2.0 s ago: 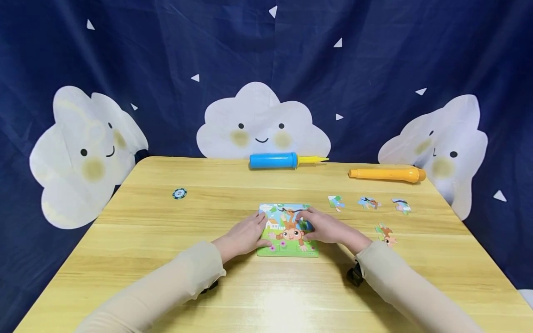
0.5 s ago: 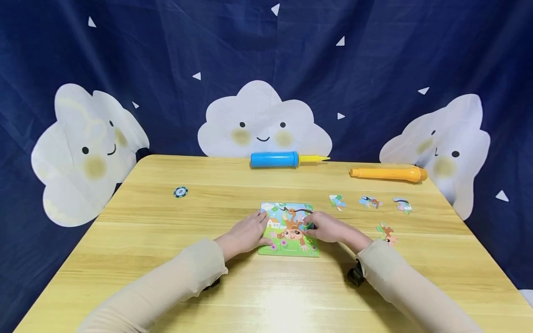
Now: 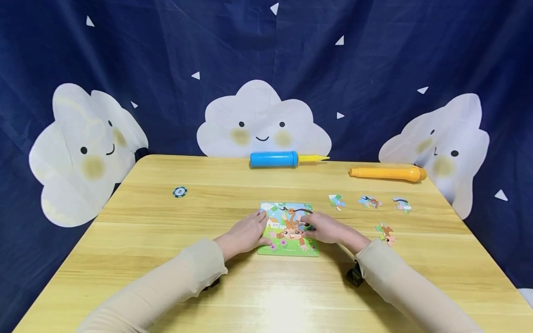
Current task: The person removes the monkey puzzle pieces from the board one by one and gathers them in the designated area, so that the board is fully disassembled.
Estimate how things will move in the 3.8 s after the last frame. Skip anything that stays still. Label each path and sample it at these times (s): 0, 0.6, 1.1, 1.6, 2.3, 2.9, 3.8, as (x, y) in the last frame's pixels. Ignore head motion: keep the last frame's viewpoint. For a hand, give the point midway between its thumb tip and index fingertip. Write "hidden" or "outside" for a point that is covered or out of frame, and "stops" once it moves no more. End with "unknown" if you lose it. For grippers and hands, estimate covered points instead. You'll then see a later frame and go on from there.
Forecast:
puzzle piece with monkey eye, ear and trees: (302, 225) (335, 211) (405, 216) (412, 224) (422, 234) stops
right hand: (304, 236) (336, 214) (406, 220) unknown

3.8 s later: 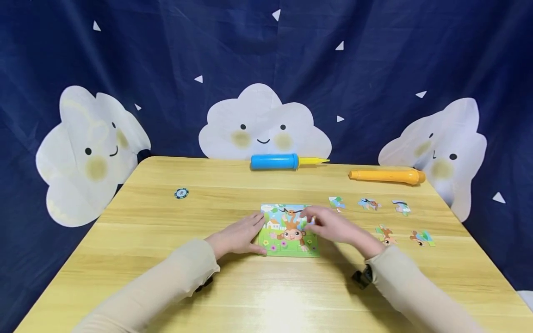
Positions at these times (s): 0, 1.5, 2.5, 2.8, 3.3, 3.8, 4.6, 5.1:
green corner puzzle piece with yellow and pink flowers: (271, 244) (270, 240) (291, 241) (330, 257) (359, 281) stops
right hand: (302, 224) (269, 241) (297, 232) (333, 249) (358, 271) (357, 271) (304, 236) (289, 237)

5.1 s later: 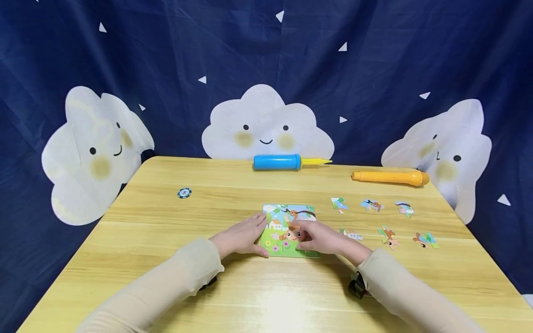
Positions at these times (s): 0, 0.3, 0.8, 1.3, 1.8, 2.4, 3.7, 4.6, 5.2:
green edge puzzle piece with pink flower: (291, 245) (291, 245) (291, 245) (291, 245) (291, 244) (291, 243) (378, 251) (408, 285) (407, 285)
right hand: (291, 237) (292, 243) (292, 245) (292, 246) (293, 247) (293, 241) (384, 246) (411, 277) (389, 248)

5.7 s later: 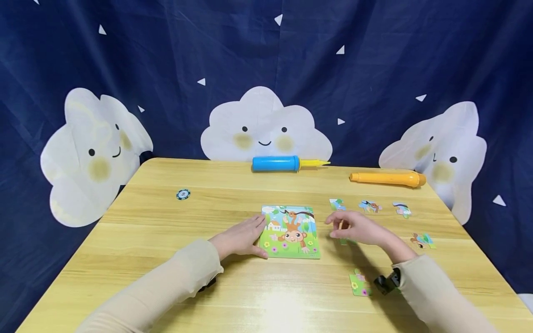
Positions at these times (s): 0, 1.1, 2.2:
right hand: (328, 231) (306, 243) unknown

